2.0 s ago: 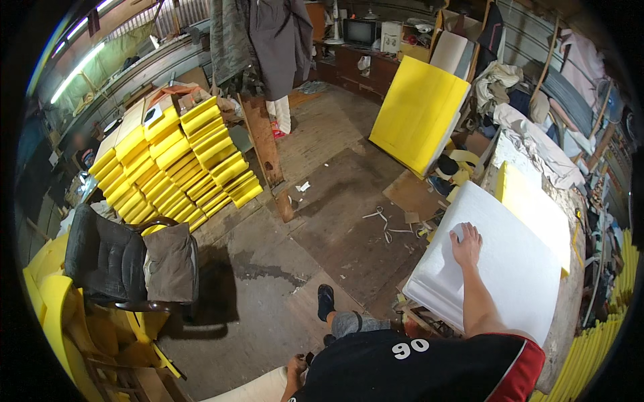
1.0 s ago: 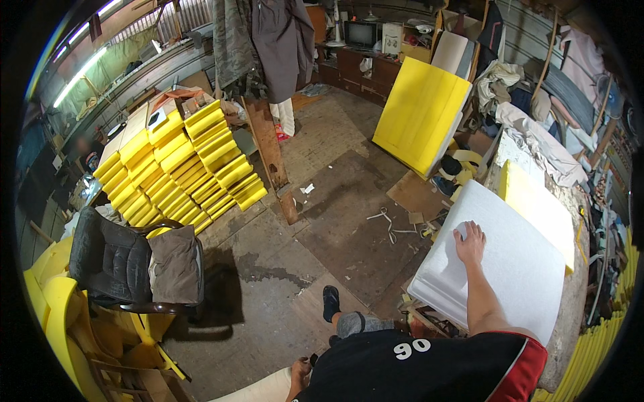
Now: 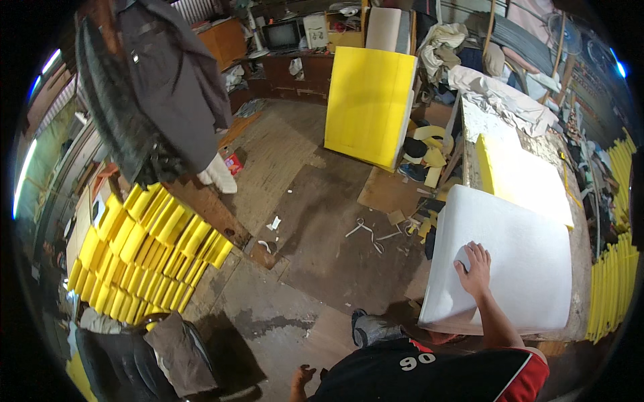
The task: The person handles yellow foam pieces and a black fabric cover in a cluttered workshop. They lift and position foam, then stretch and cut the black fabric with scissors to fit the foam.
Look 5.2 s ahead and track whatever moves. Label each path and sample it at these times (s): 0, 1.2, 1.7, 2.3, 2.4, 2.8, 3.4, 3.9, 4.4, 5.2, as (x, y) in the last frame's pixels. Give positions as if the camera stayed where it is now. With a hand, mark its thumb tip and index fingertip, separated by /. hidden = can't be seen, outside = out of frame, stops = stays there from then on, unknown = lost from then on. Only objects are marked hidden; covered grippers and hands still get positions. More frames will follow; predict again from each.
layered yellow foam slab with white backing: (369, 106) (369, 106) (369, 106) (369, 106) (369, 106) (369, 106) (369, 106) (369, 106) (369, 106) (365, 93)
left hand: (317, 371)/(308, 367) (283, 264)/(280, 267) (291, 224)/(292, 224) (307, 171)/(309, 171) (311, 169)/(312, 170) (329, 154)/(328, 156) (338, 139)/(336, 143) (373, 161)/(369, 167) (361, 157)/(360, 160) (340, 135)/(338, 139)
right hand: (459, 264)/(468, 248) (368, 73)/(381, 64) (384, 49)/(394, 42) (394, 31)/(400, 25) (398, 31)/(403, 24) (413, 35)/(413, 29) (395, 42)/(398, 39) (378, 58)/(379, 54) (383, 63)/(382, 57) (377, 61)/(375, 52)

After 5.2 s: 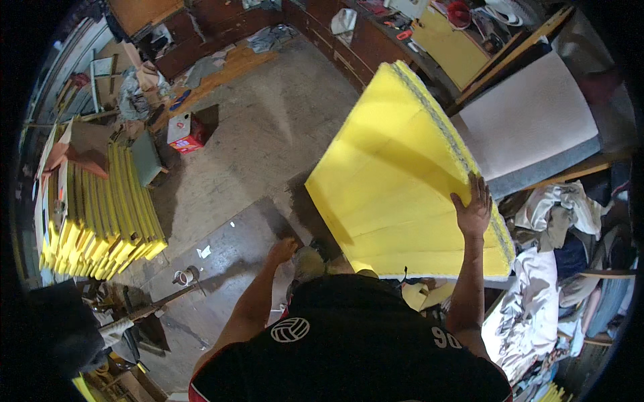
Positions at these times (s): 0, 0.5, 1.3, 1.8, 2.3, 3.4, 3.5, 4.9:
layered yellow foam slab with white backing: (402, 181) (394, 195) (407, 225) (422, 250) (369, 291) (411, 268) (410, 269) (402, 282)
left hand: (298, 247)/(297, 243) (321, 106)/(320, 115) (358, 149)/(364, 153) (373, 178)/(378, 168) (326, 200)/(334, 190) (363, 259)/(358, 219) (365, 263)/(361, 225) (316, 253)/(317, 241)
right hand: (458, 197)/(475, 175) (451, 226)/(470, 202) (467, 289)/(486, 272) (469, 320)/(492, 309) (460, 331)/(483, 316) (466, 337)/(495, 325) (467, 337)/(501, 325) (434, 365)/(484, 343)

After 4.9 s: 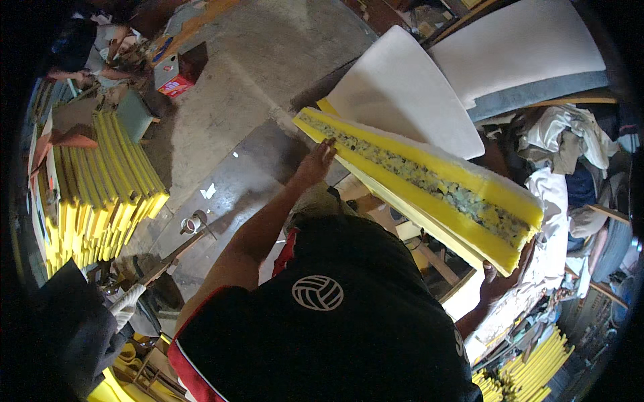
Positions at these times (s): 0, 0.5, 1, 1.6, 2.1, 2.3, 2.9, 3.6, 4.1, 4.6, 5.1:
layered yellow foam slab with white backing: (423, 189) (435, 173) (439, 187) (433, 189) (439, 193) (428, 180) (429, 180) (438, 203) (442, 188) (447, 179) (452, 171)
left hand: (333, 156)/(332, 145) (470, 245)/(507, 198) (393, 181)/(405, 148) (358, 161)/(353, 134) (348, 155)/(341, 129) (328, 145)/(320, 122) (345, 131)/(344, 103) (340, 122)/(339, 100) (344, 124)/(343, 107) (380, 143)/(386, 115) (432, 182)/(443, 148)
right hand: (488, 261)/(531, 238) (483, 241)/(531, 221) (495, 254)/(533, 236) (497, 261)/(533, 241) (479, 250)/(520, 228) (461, 226)/(497, 204) (446, 195)/(477, 176) (449, 202)/(482, 185) (453, 201)/(486, 185) (483, 228)/(510, 213) (524, 218)/(551, 203)

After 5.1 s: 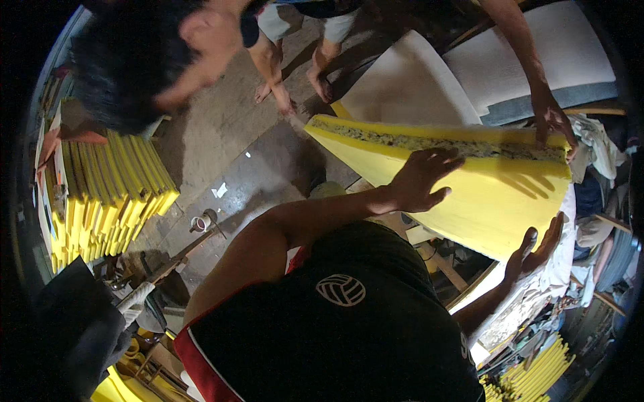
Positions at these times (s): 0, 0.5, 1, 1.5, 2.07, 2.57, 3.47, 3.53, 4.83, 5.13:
layered yellow foam slab with white backing: (468, 181) (437, 154) (452, 155) (457, 158) (475, 158) (466, 192) (482, 236) (481, 237) (468, 237) (468, 223)
left hand: (448, 191)/(459, 158) (478, 165)/(482, 136) (470, 134)/(467, 106) (437, 120)/(428, 94) (424, 120)/(410, 89) (374, 152)/(373, 116) (406, 194)/(407, 164) (403, 199)/(404, 167) (487, 236)/(505, 193) (477, 228)/(495, 186)
right hand: (536, 229)/(561, 215) (553, 141)/(572, 142) (539, 113)/(550, 111) (529, 123)/(538, 113) (528, 150)/(529, 140) (516, 211)/(531, 201) (489, 282)/(498, 282) (491, 283)/(499, 283) (537, 268)/(552, 254) (538, 266)/(553, 252)

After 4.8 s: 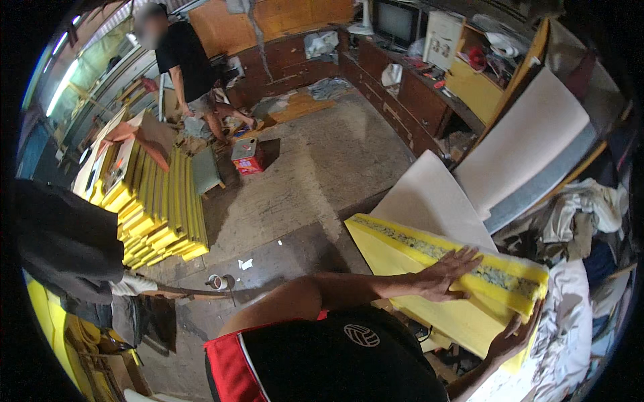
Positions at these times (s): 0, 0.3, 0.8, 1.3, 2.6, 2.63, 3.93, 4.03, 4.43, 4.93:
layered yellow foam slab with white backing: (448, 296) (448, 286) (452, 295) (487, 335) (467, 298) (468, 302) hidden hidden outside outside
left hand: (467, 295)/(479, 254) (460, 293)/(473, 253) (438, 297)/(455, 258) (405, 298)/(431, 251) (456, 256)/(502, 235) (457, 255)/(505, 233) unknown
right hand: (523, 314)/(541, 301) (524, 312)/(541, 298) (517, 331)/(536, 321) (482, 334)/(521, 340) (416, 268)/(424, 275) (417, 265)/(424, 272) unknown

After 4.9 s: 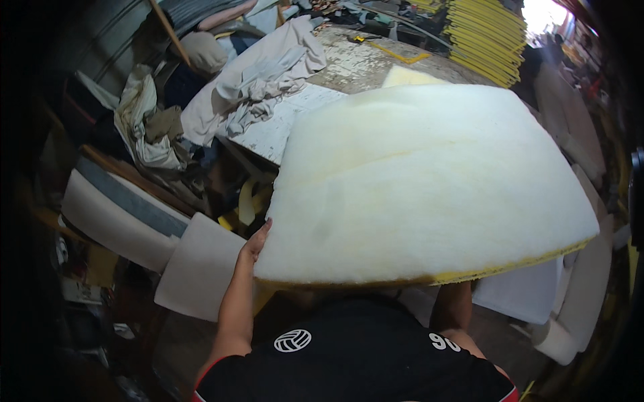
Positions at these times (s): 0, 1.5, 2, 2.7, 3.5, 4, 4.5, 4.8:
layered yellow foam slab with white backing: (423, 186) (337, 145) (340, 121) stops
light grey seat cushion: (523, 288) (523, 288) (523, 288) (536, 251) (551, 234) (579, 226) (581, 209) (571, 183)
left hand: (266, 218)/(277, 223) (243, 229)/(261, 223) (344, 279)/(345, 285) (440, 267)/(436, 267) (452, 272)/(450, 274) (505, 258)/(500, 260) (509, 255)/(506, 254) (520, 240)/(518, 239)
right hand: (485, 238)/(475, 230) (380, 273)/(381, 278) (431, 353)/(432, 353) (508, 342)/(504, 341) (552, 296)/(540, 290) (569, 267)/(555, 262) (577, 246)/(570, 243) (576, 218)/(567, 215)

